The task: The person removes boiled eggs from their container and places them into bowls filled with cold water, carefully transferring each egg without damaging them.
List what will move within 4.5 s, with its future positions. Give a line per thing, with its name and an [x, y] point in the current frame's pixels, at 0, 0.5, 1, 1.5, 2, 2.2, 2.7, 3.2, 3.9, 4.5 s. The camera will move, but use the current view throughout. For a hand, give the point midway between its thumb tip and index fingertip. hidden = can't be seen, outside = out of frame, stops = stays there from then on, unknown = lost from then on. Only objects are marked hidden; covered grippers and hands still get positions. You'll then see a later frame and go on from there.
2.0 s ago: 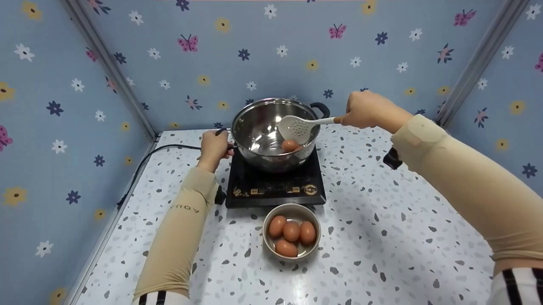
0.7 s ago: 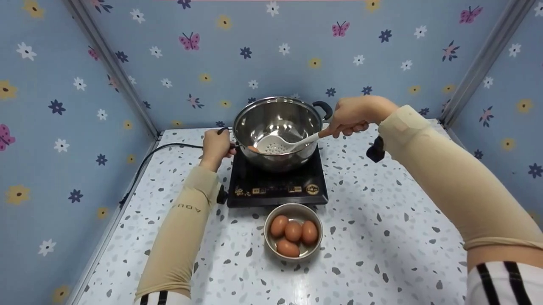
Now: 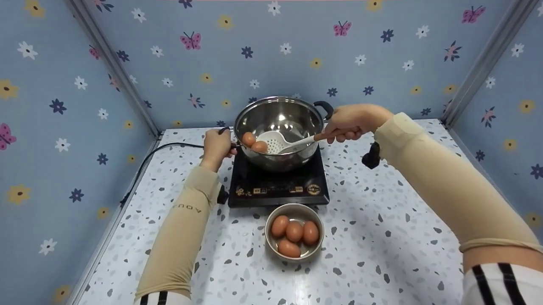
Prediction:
white slotted spoon with wooden handle: [297, 142] [298, 143] [295, 143] [301, 139] [306, 133] [309, 131] [316, 132] [323, 136] [329, 153] [333, 169]
brown egg: [260, 147] [260, 149] [255, 146] [264, 140] [268, 132] [272, 130] [277, 131] [286, 136] [290, 155] [292, 175]
right hand: [318, 136] [324, 133] [323, 136] [330, 136] [339, 130] [343, 128] [355, 129] [367, 135] [376, 152] [381, 168]

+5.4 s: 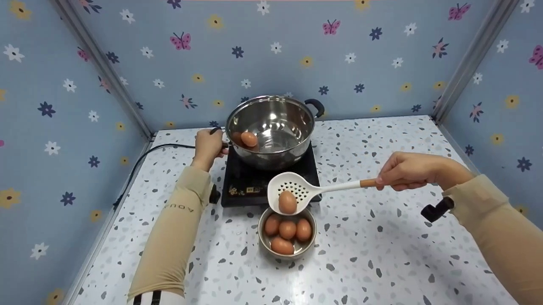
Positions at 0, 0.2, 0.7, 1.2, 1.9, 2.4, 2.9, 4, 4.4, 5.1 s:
white slotted spoon with wooden handle: [329, 188] [329, 187] [328, 187] [328, 179] [322, 158] [314, 129] [313, 114] [302, 121] [298, 126] [280, 137]
right hand: [371, 183] [370, 183] [367, 183] [368, 178] [367, 159] [358, 137] [347, 122] [320, 124] [312, 128] [298, 135]

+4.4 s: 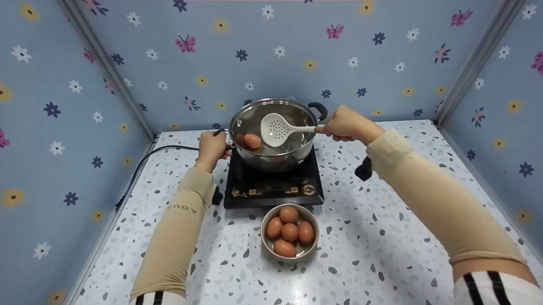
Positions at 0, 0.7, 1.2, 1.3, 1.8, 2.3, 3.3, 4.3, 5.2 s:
white slotted spoon with wooden handle: [301, 129] [284, 140] [282, 144] [283, 144] [290, 141] [300, 141] [315, 146] [334, 176] [348, 194]
brown egg: [252, 141] [249, 148] [245, 144] [244, 143] [249, 136] [255, 135] [267, 140] [283, 182] [302, 212]
right hand: [315, 131] [302, 138] [307, 139] [308, 138] [318, 139] [329, 139] [355, 147] [379, 172] [394, 186]

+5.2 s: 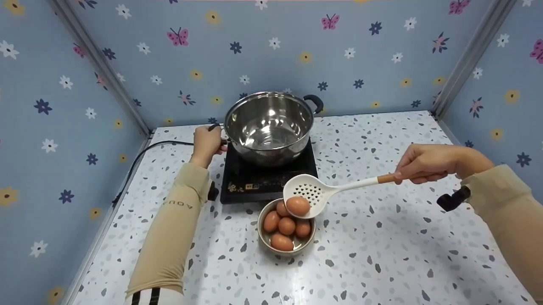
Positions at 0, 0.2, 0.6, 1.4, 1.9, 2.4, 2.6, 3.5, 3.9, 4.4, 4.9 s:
white slotted spoon with wooden handle: [344, 187] [346, 188] [346, 183] [343, 163] [342, 144] [346, 123] [352, 118] [366, 139] [363, 149] [362, 156] [361, 158]
left hand: [214, 128] [214, 128] [215, 127] [215, 127] [215, 126] [215, 125] [215, 125] [213, 127] [210, 134] [215, 141] [218, 150]
right hand: [390, 178] [393, 178] [391, 172] [387, 162] [385, 151] [378, 143] [377, 142] [369, 156] [366, 164] [363, 170] [362, 176]

